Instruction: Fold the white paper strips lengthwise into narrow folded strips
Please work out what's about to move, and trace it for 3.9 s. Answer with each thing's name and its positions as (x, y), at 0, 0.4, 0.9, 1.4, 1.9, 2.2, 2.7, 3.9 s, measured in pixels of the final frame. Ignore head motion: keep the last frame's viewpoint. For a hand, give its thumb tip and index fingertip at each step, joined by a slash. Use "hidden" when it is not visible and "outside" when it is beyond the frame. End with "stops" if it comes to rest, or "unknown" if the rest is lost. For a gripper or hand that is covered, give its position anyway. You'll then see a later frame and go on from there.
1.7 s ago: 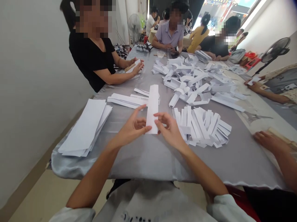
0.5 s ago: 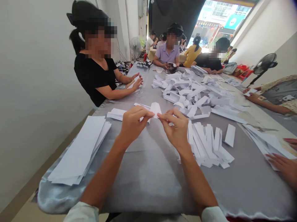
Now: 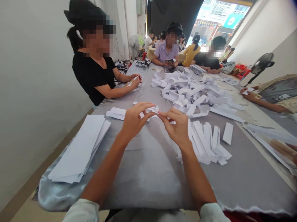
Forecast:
narrow folded white paper strip: (154, 111) (154, 118) (157, 114) (179, 132) (211, 137) (204, 139) (200, 134) (200, 134)
wide white paper strip: (78, 147) (78, 147) (78, 147) (78, 147) (78, 147) (80, 148) (143, 124) (148, 113)
left hand: (156, 113)/(156, 107) (157, 115)/(155, 116) (155, 119)/(150, 121) (131, 132)/(128, 129) (96, 148)/(97, 140) (98, 143)/(104, 133) (137, 124)/(134, 117) (146, 102)/(138, 89)
right hand: (161, 114)/(156, 114) (157, 117)/(157, 117) (166, 111)/(167, 107) (190, 138)/(190, 130) (222, 147)/(226, 145) (223, 148)/(222, 149) (148, 133)/(159, 115) (148, 122)/(148, 109)

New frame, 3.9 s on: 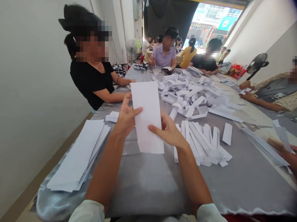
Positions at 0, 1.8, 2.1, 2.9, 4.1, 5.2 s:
wide white paper strip: (148, 118) (138, 114) (138, 111) (133, 108) (130, 120) (129, 105)
right hand: (148, 126)/(147, 113) (150, 128)/(143, 119) (153, 126)/(146, 113) (144, 128)/(143, 115) (146, 141)/(147, 134) (153, 122)/(149, 123)

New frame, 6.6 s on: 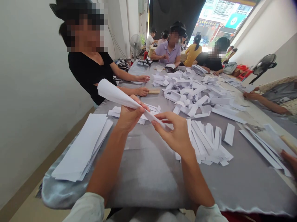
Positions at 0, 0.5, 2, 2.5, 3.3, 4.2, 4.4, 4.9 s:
wide white paper strip: (134, 105) (140, 109) (145, 119) (144, 126) (149, 133) (214, 119) (188, 57) (176, 69)
left hand: (145, 108)/(137, 106) (146, 108)/(144, 107) (146, 107)/(146, 111) (140, 104)/(141, 110) (155, 105)/(156, 108) (161, 112)/(160, 112) (164, 113)/(160, 113) (164, 114)/(159, 112)
right hand: (154, 121)/(153, 120) (156, 120)/(154, 123) (152, 124)/(154, 130) (150, 131)/(155, 136) (148, 123)/(158, 136) unknown

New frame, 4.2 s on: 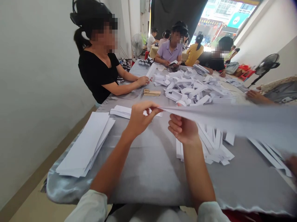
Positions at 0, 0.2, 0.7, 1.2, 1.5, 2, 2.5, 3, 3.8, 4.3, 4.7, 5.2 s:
wide white paper strip: (216, 117) (191, 56) (178, 68) (171, 84) (164, 83) (161, 85) (162, 90) (161, 94) (158, 104) (157, 111) (159, 112) (157, 117)

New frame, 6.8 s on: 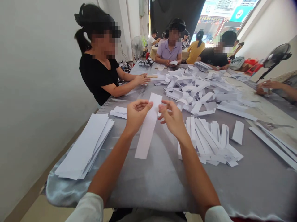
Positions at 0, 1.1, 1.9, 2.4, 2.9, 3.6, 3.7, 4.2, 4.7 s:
wide white paper strip: (148, 126) (156, 124) (151, 126) (150, 129) (149, 128) (148, 130) (147, 130) (146, 136) (146, 139)
left hand: (155, 103)/(152, 104) (148, 104)/(147, 93) (158, 106)/(154, 98) (157, 104)/(148, 85) (157, 105)/(145, 103) (154, 106)/(151, 102) (154, 106)/(150, 102) (157, 111)/(154, 108) (156, 111)/(155, 107)
right hand: (160, 105)/(161, 104) (157, 107)/(155, 107) (167, 103)/(158, 110) (160, 104)/(158, 114) (156, 107)/(155, 117) (153, 109)/(154, 120) (153, 109)/(154, 120) (157, 107)/(156, 112) (157, 107)/(158, 115)

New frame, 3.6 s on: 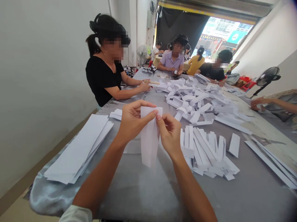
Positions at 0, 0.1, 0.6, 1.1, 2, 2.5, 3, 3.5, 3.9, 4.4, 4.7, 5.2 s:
wide white paper strip: (150, 136) (150, 136) (148, 141) (148, 144) (151, 144) (151, 139) (149, 126) (142, 119) (150, 129) (154, 132) (152, 129) (153, 123)
left hand: (159, 112)/(156, 108) (159, 112)/(155, 108) (161, 117)/(158, 114) (160, 117)/(159, 114) (157, 112)/(154, 105) (157, 111)/(148, 99) (146, 104)/(136, 95) (133, 98)/(122, 92) (152, 107)/(147, 98) (162, 117)/(158, 106) (160, 116)/(157, 106) (161, 118)/(158, 109)
right hand: (157, 115)/(157, 126) (157, 115)/(157, 126) (162, 114)/(160, 119) (162, 114)/(161, 121) (157, 118)/(159, 128) (156, 117)/(157, 128) (153, 128)/(152, 129) (164, 133)/(163, 135) (169, 118)/(166, 119) (161, 115)/(162, 123) (159, 116)/(159, 124) (160, 114)/(163, 125)

